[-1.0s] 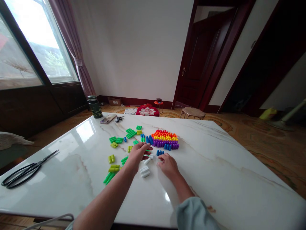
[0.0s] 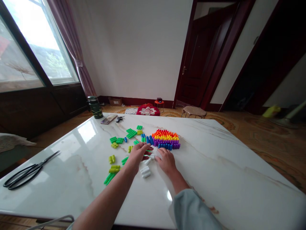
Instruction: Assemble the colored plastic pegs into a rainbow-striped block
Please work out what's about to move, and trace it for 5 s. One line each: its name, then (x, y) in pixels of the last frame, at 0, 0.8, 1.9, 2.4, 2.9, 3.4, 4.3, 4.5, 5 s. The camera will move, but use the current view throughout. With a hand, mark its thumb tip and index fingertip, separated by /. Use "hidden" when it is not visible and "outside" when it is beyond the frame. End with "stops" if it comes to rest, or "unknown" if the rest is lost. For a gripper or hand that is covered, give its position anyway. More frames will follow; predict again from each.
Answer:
blue two-peg piece: (150, 140) (150, 140) (152, 142) (155, 146) (165, 149) (159, 152) (157, 147) stops
left hand: (153, 143)/(150, 146) (153, 143)/(151, 147) (155, 145)/(152, 148) (158, 152)/(156, 154) (150, 152)/(151, 149) (149, 150)/(150, 148) (150, 150)/(151, 149) (150, 150)/(151, 149) (133, 147)/(136, 146)
right hand: (157, 157)/(157, 150) (169, 153)/(170, 150) (159, 152)/(159, 151) (156, 151)/(153, 150) (165, 151)/(164, 148) (161, 154)/(161, 155) (161, 155)/(155, 151) (160, 156)/(155, 150) (160, 162)/(156, 156)

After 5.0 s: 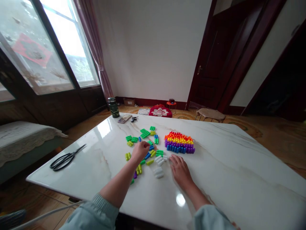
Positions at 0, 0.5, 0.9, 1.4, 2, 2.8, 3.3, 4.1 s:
single blue peg: (140, 139) (146, 137) (149, 136) hidden hidden hidden hidden hidden
small blue peg piece: (156, 137) (156, 137) (156, 137) (157, 135) (149, 148) (151, 148) (153, 153) hidden
blue peg piece: (151, 148) (151, 148) (151, 148) hidden hidden hidden (158, 153) (154, 158)
left hand: (147, 147)/(150, 146) (143, 140)/(143, 138) (147, 136)/(149, 136) (159, 138)/(157, 136) (149, 153)/(150, 150) (152, 152)/(151, 149) (157, 156)/(152, 159) (153, 162)/(152, 161)
right hand: (173, 164)/(168, 158) (172, 165)/(168, 158) (172, 165)/(168, 158) (172, 165)/(168, 158) (172, 165)/(168, 158) (172, 165)/(168, 158) (172, 160)/(169, 158) (161, 156)/(162, 154)

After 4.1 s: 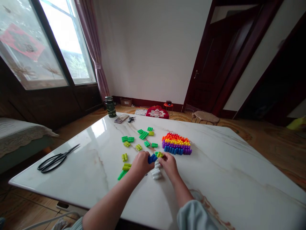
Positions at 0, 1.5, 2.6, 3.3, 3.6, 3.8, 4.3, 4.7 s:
blue peg piece: (152, 158) (161, 156) (162, 157) (162, 155) (163, 159) (165, 158) (168, 152) (193, 157)
blue peg piece: hidden (161, 172) (161, 172) (162, 168) (160, 165) (160, 167) (162, 169) (161, 167)
left hand: (151, 162)/(150, 161) (167, 158)/(165, 156) (169, 158)/(166, 156) (171, 154)/(167, 156) (167, 147)/(167, 154) (169, 149)/(167, 156) (172, 151)/(170, 155) (170, 149)/(168, 153)
right hand: (159, 156)/(160, 154) (186, 156)/(185, 152) (186, 154)/(187, 153) (183, 153)/(182, 155) (166, 156)/(164, 150) (166, 156)/(163, 152) (171, 151)/(169, 151) (195, 157)/(192, 153)

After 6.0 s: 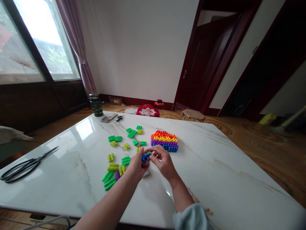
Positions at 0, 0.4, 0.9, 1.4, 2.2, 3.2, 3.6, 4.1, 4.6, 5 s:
blue peg piece: (145, 158) (151, 157) (172, 155) (168, 150) (166, 150) stops
left hand: (144, 147)/(148, 150) (149, 148)/(149, 153) (151, 150)/(151, 151) (151, 150)/(151, 150) (152, 150)/(152, 150) (152, 151)/(152, 151) (153, 150)/(152, 151) (152, 150)/(152, 151) (146, 148)/(150, 151) (150, 150)/(150, 153)
right hand: (150, 156)/(147, 150) (153, 159)/(148, 153) (173, 154)/(170, 151) (170, 155)/(170, 156) (168, 152)/(168, 153) (170, 155)/(169, 153) (174, 154)/(172, 154) (176, 155)/(175, 153) (150, 159)/(151, 157) (150, 162)/(145, 158)

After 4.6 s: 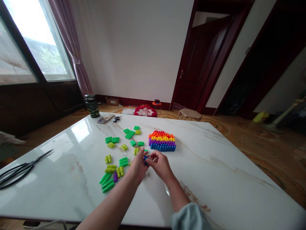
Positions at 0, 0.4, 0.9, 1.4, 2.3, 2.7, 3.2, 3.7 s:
small blue peg piece: (145, 159) (146, 160) (155, 153) (156, 152) (153, 148) stops
left hand: (144, 149)/(148, 151) (148, 150)/(148, 154) (158, 159)/(157, 161) (163, 178)/(158, 182) (163, 184)/(163, 181) (163, 183)/(163, 179) (147, 166)/(145, 164) (148, 190)/(150, 175)
right hand: (148, 159)/(149, 157) (148, 163)/(143, 158) (155, 154)/(155, 151) (157, 153)/(157, 151) (157, 157)/(152, 151) (157, 156)/(152, 151) (157, 172)/(154, 163) (156, 175)/(155, 164)

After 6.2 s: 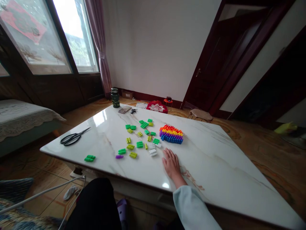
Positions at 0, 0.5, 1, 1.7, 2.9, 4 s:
large green peg piece: (143, 124) (143, 124) (143, 124) (146, 125) (147, 137) (143, 137)

